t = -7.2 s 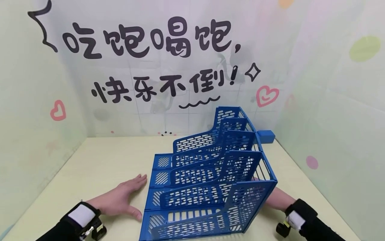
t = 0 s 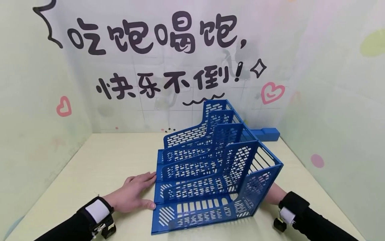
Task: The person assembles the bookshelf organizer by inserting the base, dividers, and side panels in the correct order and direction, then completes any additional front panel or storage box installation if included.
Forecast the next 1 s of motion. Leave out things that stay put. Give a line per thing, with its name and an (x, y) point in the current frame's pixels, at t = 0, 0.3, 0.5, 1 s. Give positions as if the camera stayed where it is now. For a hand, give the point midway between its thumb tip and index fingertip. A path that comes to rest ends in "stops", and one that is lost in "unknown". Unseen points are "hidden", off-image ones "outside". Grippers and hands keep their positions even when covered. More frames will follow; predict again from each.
left hand: (152, 191) (153, 201) (152, 209) (154, 208)

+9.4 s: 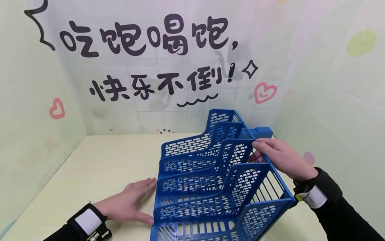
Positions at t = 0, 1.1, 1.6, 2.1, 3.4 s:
blue plastic file organizer: (217, 184) (193, 158) stops
left hand: (150, 198) (142, 140) unknown
right hand: (249, 150) (203, 217) (237, 116) (225, 103) (237, 164)

